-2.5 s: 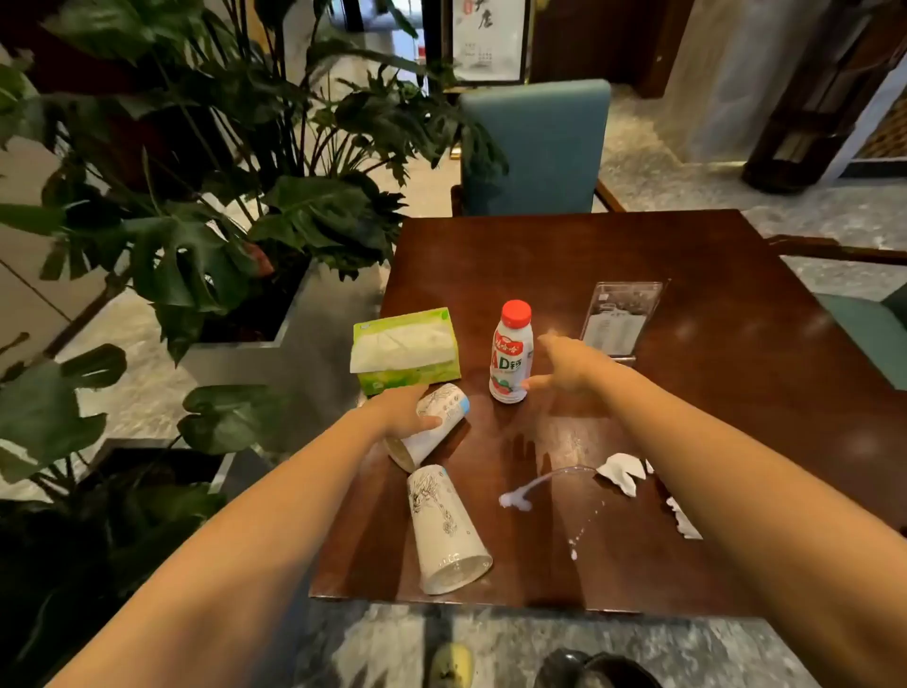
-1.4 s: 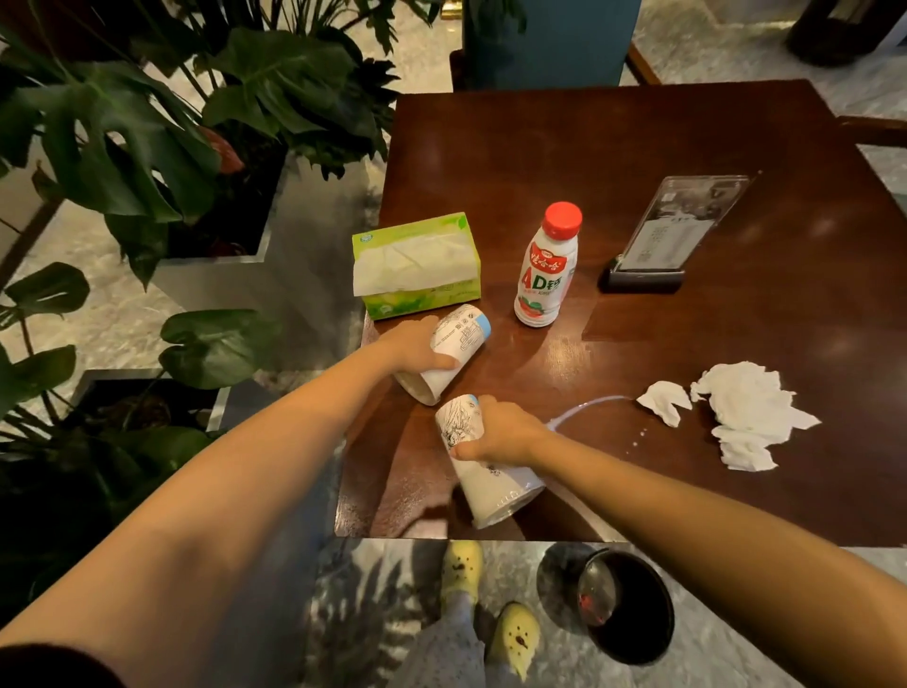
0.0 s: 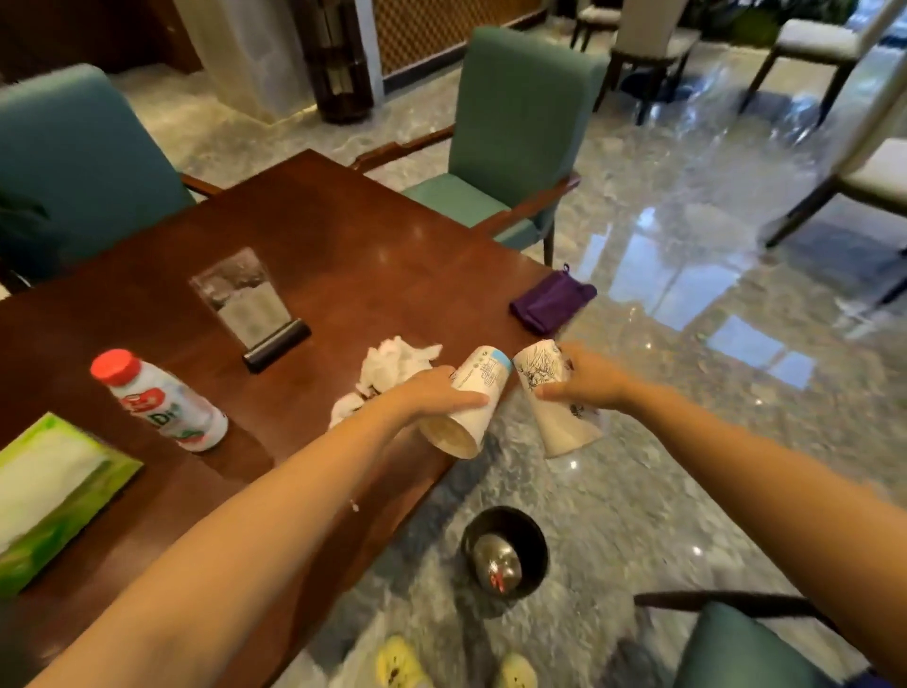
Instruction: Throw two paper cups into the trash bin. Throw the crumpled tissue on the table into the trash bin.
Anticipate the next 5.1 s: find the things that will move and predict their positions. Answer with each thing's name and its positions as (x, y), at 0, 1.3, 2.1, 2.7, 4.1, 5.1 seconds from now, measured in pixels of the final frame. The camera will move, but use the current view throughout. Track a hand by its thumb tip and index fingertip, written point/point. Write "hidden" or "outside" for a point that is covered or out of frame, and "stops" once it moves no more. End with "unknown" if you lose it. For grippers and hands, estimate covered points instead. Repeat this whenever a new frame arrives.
white paper cup with blue patch: (469, 403) (482, 560) (486, 551) stops
white paper cup with black drawing: (556, 399) (525, 561) (516, 556) stops
large crumpled white tissue: (394, 365) (394, 365) (394, 365) (394, 365) (387, 372) (432, 373)
small crumpled white tissue: (346, 409) (346, 409) (346, 409) hidden (357, 408) (404, 374)
left hand: (488, 397)/(465, 382) (503, 543)/(471, 538) (536, 512)/(516, 509) (450, 385)/(459, 350) (350, 406)/(357, 403) (399, 371)/(397, 368)
right hand: (533, 393)/(550, 353) (517, 542)/(544, 527) (557, 513)/(571, 505) (499, 384)/(497, 318) (410, 372)/(393, 363) (448, 382)/(443, 375)

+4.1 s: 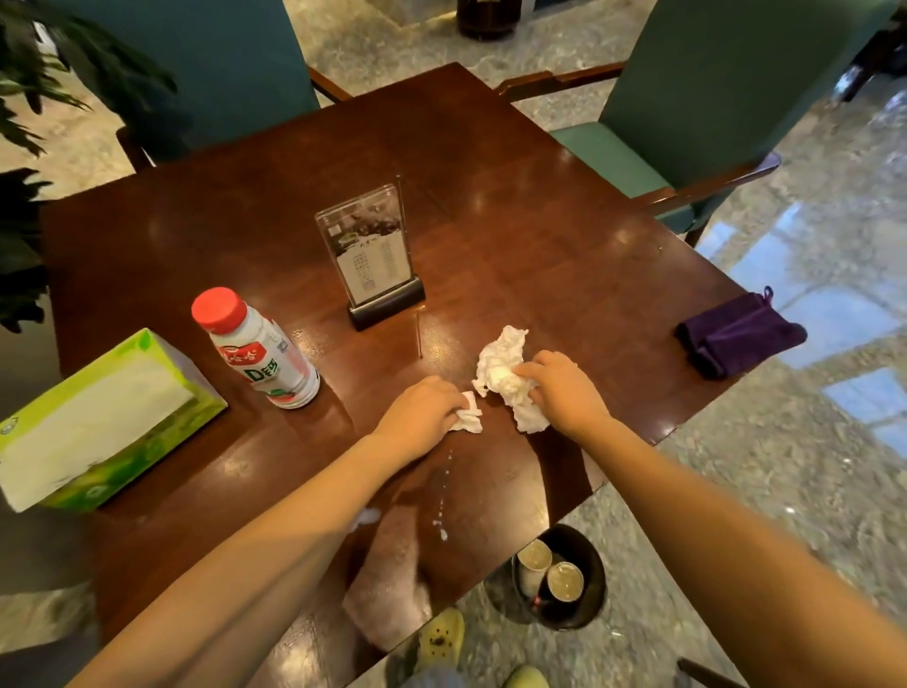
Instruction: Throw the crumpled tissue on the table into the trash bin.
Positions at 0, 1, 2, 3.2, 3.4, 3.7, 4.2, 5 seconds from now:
large crumpled white tissue: (507, 376) (567, 398) (575, 385) (551, 411) (547, 405) (559, 402) (682, 486) (569, 592)
small crumpled white tissue: (466, 414) (530, 389) (511, 386) hidden hidden hidden hidden hidden
left hand: (459, 409)/(466, 405) (524, 382)/(525, 378) (539, 355)/(541, 354) (540, 371)/(548, 372) (538, 384)/(551, 379) (533, 377)/(550, 367) (610, 426)/(622, 412) (635, 457)/(644, 422)
right hand: (536, 386)/(516, 366) (588, 417)/(580, 404) (580, 400)/(584, 384) (531, 444)/(565, 373) (544, 421)/(560, 379) (579, 414)/(576, 387) (695, 500)/(692, 475) (577, 571)/(595, 559)

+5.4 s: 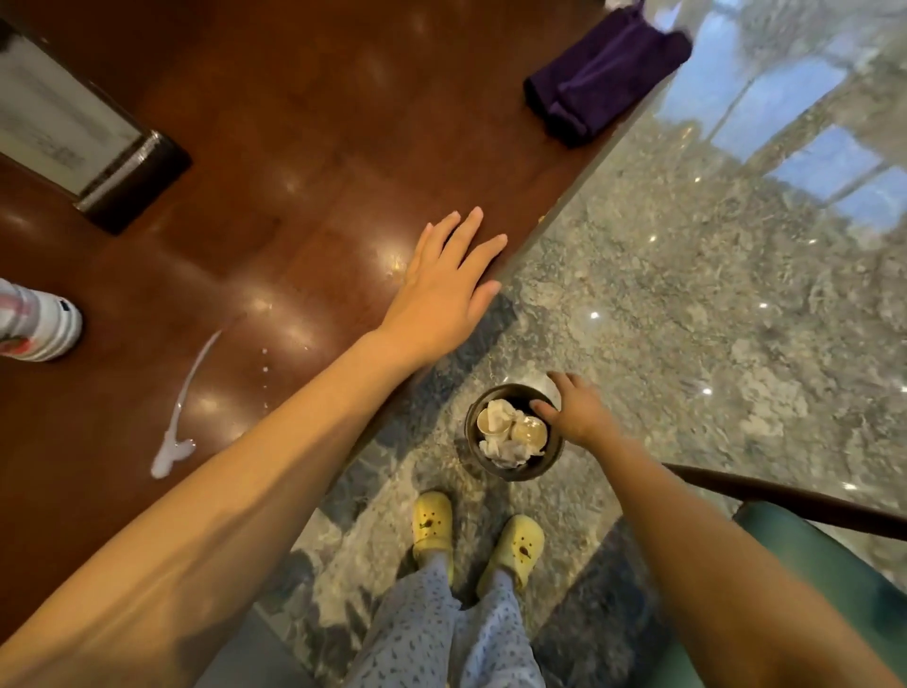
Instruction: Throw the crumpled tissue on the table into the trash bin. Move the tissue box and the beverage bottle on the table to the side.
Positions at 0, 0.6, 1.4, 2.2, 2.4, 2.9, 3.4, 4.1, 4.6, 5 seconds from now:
white beverage bottle with red cap: (34, 322) (34, 322) (34, 322) (34, 322) (34, 322) (34, 322) (27, 290) outside outside outside
left hand: (493, 278)/(499, 235) (517, 180)/(504, 131) outside outside outside outside outside outside outside outside
right hand: (532, 401)/(550, 372) (635, 191)/(647, 125) unknown

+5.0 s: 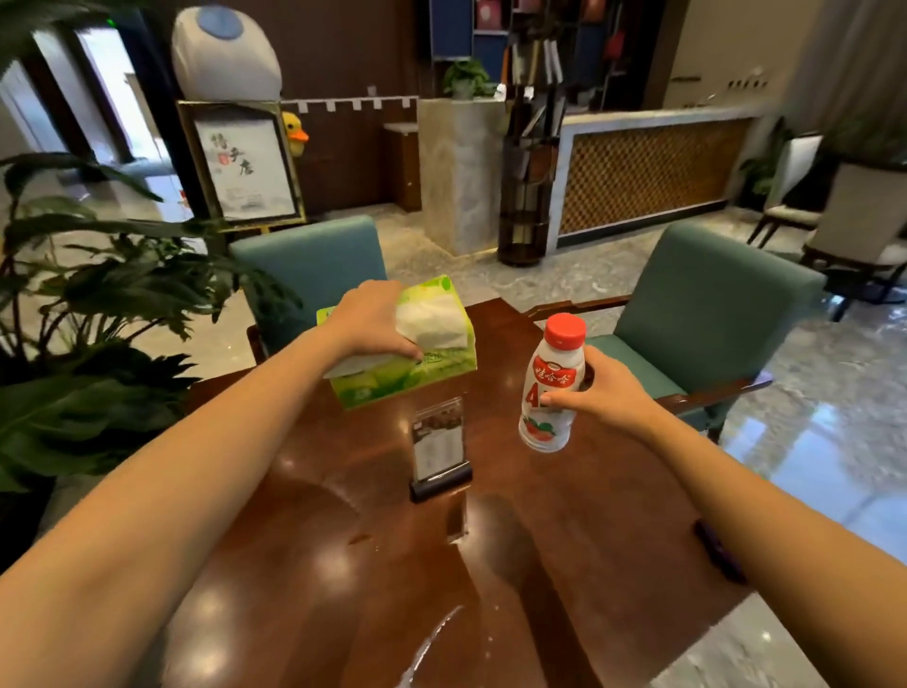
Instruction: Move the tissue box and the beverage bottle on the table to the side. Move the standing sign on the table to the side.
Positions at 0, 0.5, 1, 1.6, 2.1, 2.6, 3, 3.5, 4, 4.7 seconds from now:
green tissue box: (400, 342) (564, 343) (587, 384) (584, 384) stops
white beverage bottle with red cap: (553, 384) (671, 376) (661, 399) (652, 401) stops
clear acrylic standing sign: (439, 448) (439, 448) (439, 448) (439, 448) (439, 448) (439, 448) (439, 448) (434, 450) (476, 391) (677, 419)
left hand: (426, 357)/(409, 303) (590, 357)/(570, 315) (605, 395)/(588, 360) (606, 401)/(584, 356) (561, 351)/(545, 321) (410, 406)/(390, 373) (411, 482)/(393, 442) (420, 471)/(414, 459) (461, 405)/(455, 402) (656, 426)/(647, 432)
right hand: (540, 397)/(547, 357) (658, 385)/(669, 356) (648, 400)/(662, 381) (639, 407)/(651, 385) (652, 345)/(669, 303) (469, 379)/(462, 329) (423, 440)/(401, 408) (427, 417)/(419, 414) (471, 352)/(461, 350) (686, 375)/(671, 374)

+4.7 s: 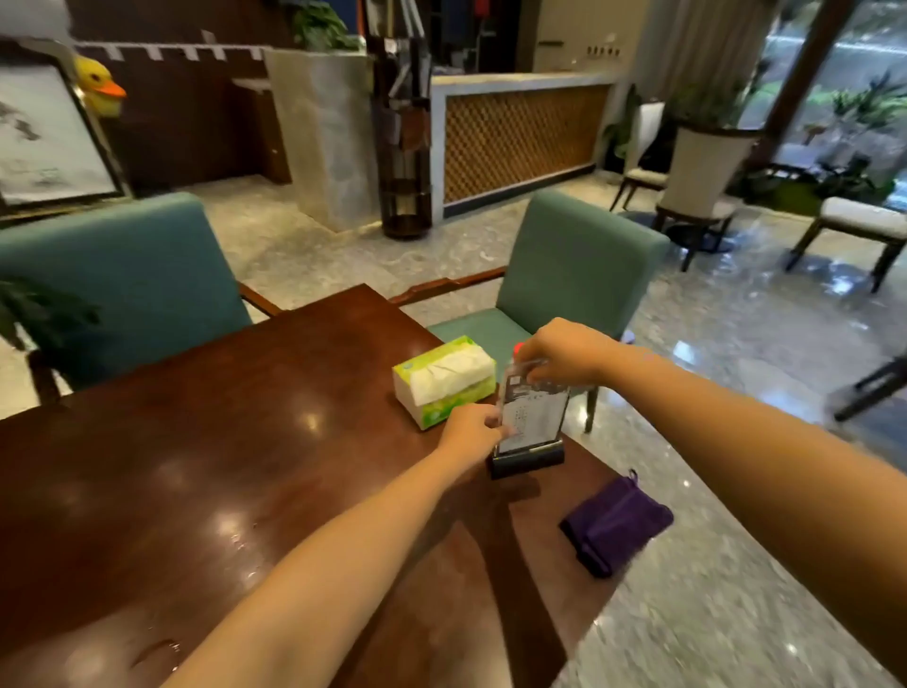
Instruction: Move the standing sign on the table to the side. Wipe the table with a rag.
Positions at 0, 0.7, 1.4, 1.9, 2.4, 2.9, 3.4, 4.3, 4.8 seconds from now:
clear acrylic standing sign: (531, 418) (554, 431) (551, 425) (551, 425) (551, 425) (551, 425) hidden hidden hidden
purple rag: (616, 523) (616, 523) (616, 523) (631, 523) (653, 494) (438, 469) (150, 525) (162, 664) (88, 607)
left hand: (511, 429)/(502, 437) (540, 442)/(535, 453) (610, 542)/(595, 516) (622, 546)/(615, 541) (613, 477)/(611, 459) (387, 465)/(389, 443) (76, 542)/(95, 522) outside outside
right hand: (530, 373)/(517, 372) (561, 403)/(544, 383) (637, 537)/(617, 492) (649, 535)/(649, 522) (661, 489)/(656, 472) (449, 463)/(445, 448) (173, 508)/(172, 494) outside/(98, 674) (17, 666)/(22, 611)

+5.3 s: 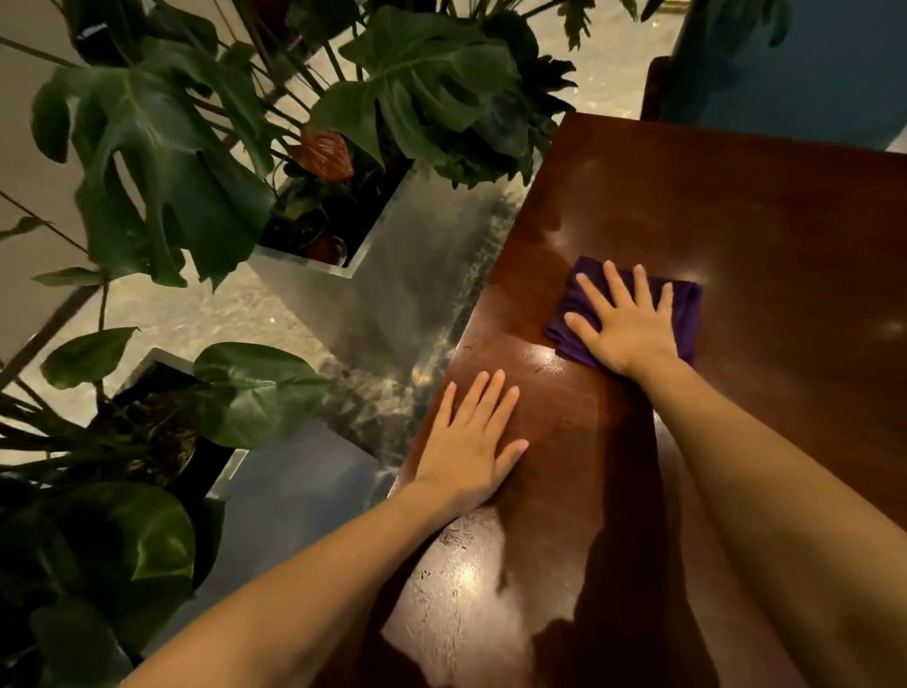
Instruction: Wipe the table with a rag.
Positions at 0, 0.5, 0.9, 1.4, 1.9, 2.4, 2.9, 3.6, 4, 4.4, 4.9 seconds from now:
purple rag: (626, 318) (745, 465) outside (845, 608) (547, 435) (488, 577) outside outside outside outside outside
left hand: (522, 438)/(510, 384) (551, 463)/(544, 403) (552, 546)/(530, 471) (473, 589)/(444, 496) (463, 578)/(445, 502) outside/(435, 669) outside outside outside/(498, 678) (411, 680)/(411, 602) (372, 649)/(374, 576)
right hand: (568, 316)/(580, 276) (690, 471)/(679, 406) (876, 556)/(894, 492) (770, 534)/(837, 515) (485, 417)/(522, 372) (437, 595)/(423, 528) (702, 664)/(703, 587) outside outside/(607, 666) outside/(499, 653) outside/(418, 637)

